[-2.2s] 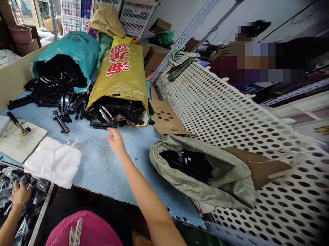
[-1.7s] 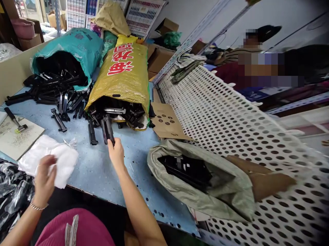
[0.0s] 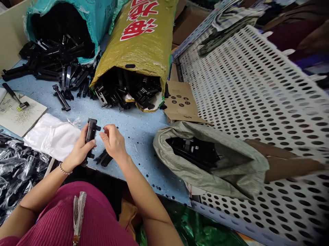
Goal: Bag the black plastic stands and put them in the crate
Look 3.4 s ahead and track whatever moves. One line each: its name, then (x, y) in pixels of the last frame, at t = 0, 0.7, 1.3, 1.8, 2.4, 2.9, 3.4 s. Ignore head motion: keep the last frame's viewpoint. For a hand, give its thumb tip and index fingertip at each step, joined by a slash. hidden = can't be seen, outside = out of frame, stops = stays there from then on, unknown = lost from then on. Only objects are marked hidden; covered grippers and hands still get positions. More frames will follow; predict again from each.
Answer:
black plastic stand: (91, 135) (94, 142) (105, 160) stops
black plastic stand: hidden hidden (90, 124) (92, 142) (94, 146) (101, 155) (101, 155)
black plastic stand: hidden hidden hidden hidden (124, 103) (108, 120) (97, 136)
left hand: (94, 139)/(88, 124) (94, 136)/(93, 135) (82, 116)/(94, 117) (95, 128)/(96, 131) (92, 135)/(93, 130) (102, 133)/(92, 116) (100, 138)/(95, 123)
right hand: (101, 134)/(100, 132) (94, 127)/(96, 130) (99, 126)/(95, 137) (100, 133)/(101, 137) (113, 108)/(114, 107) (112, 131)/(112, 130) (106, 134)/(105, 141)

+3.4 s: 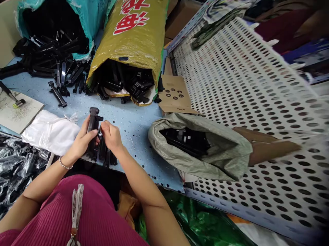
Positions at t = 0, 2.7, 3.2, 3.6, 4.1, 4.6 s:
black plastic stand: (94, 130) (93, 144) stops
black plastic stand: hidden (82, 135) (89, 141) (73, 141) (78, 142) (86, 136)
left hand: (96, 131)/(91, 118) (85, 133)/(81, 123) (91, 150)/(86, 130) (75, 140)/(67, 125) (80, 151)/(77, 132) (72, 142)/(70, 139)
right hand: (102, 128)/(102, 134) (107, 141)/(109, 139) (96, 133)/(95, 142) (76, 151)/(76, 139) (83, 137)/(86, 143) (80, 150)/(81, 143)

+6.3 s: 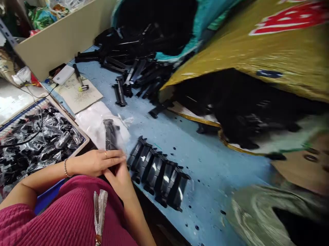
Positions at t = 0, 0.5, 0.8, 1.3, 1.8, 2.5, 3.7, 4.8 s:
black plastic stand: (138, 158) (138, 158) (138, 158) (138, 153) (145, 152) (130, 148) (124, 155) (127, 150)
clear plastic bag: hidden hidden hidden hidden (108, 141) (111, 136) (111, 137) (125, 144)
right hand: (107, 162)/(112, 148) (95, 166)/(93, 161) (93, 168)/(91, 163) (134, 160)/(139, 159) (137, 158)/(136, 153) (126, 158)/(123, 158) (125, 165)/(113, 154) (124, 159)/(123, 155)

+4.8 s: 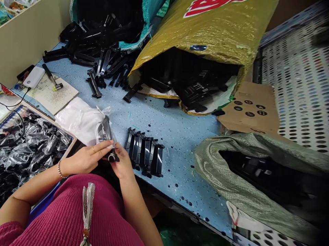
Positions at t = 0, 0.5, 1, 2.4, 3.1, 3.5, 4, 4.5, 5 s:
black plastic stand: (144, 153) (144, 153) (144, 153) (144, 153) (144, 153) (143, 151) (132, 145) (106, 131) (104, 137)
black plastic stand: (133, 147) (133, 147) (132, 146) (106, 141) (51, 147) hidden hidden hidden hidden
black plastic stand: (107, 138) (30, 153) hidden hidden hidden hidden hidden hidden hidden
clear plastic bag: (105, 134) (29, 149) hidden hidden hidden hidden hidden hidden hidden
clear plastic bag: hidden hidden hidden (92, 129) (51, 144) hidden hidden hidden hidden
left hand: (96, 155)/(112, 144) (41, 156)/(42, 154) unknown
right hand: (107, 148)/(107, 144) (94, 155)/(90, 149) (134, 151)/(137, 150) (105, 147)/(98, 146) (103, 161)/(98, 150) (144, 155)/(149, 153) (134, 154)/(136, 146) (104, 139)/(103, 133) (102, 145)/(103, 142)

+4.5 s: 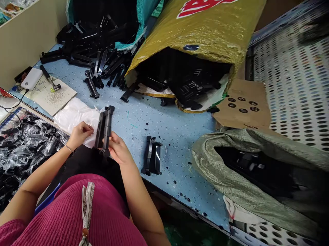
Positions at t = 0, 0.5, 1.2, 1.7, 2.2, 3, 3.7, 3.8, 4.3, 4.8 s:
black plastic stand: (152, 156) (152, 156) (152, 156) (152, 156) (151, 155) (103, 133) (99, 128) (103, 129) (104, 144) (112, 144)
black plastic stand: (104, 131) (102, 136) (104, 148) (37, 154) hidden hidden hidden hidden hidden hidden
clear plastic bag: (91, 134) (90, 129) (93, 130) (38, 151) hidden hidden hidden hidden hidden hidden
left hand: (94, 132)/(88, 132) (81, 126)/(88, 124) (84, 138)/(95, 126) (45, 161)/(45, 159) (30, 156)/(23, 161) (94, 131)/(90, 131) (92, 130)/(88, 126) (89, 129)/(85, 126) (91, 132)/(95, 129) (86, 134)/(92, 120)
right hand: (103, 138)/(101, 133) (101, 145)/(102, 142) (103, 154)/(96, 152) (103, 157)/(100, 148) (152, 160)/(157, 156) (105, 138)/(102, 136) (100, 134)/(99, 134) (103, 133)/(102, 135) (108, 148)/(101, 148) (111, 146)/(103, 146)

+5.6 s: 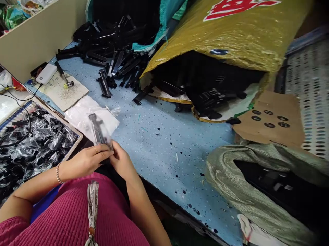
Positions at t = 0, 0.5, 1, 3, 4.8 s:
right hand: (105, 151)/(104, 141) (114, 154)/(112, 150) (124, 147)/(121, 145) (154, 126)/(151, 131) (167, 115)/(158, 112)

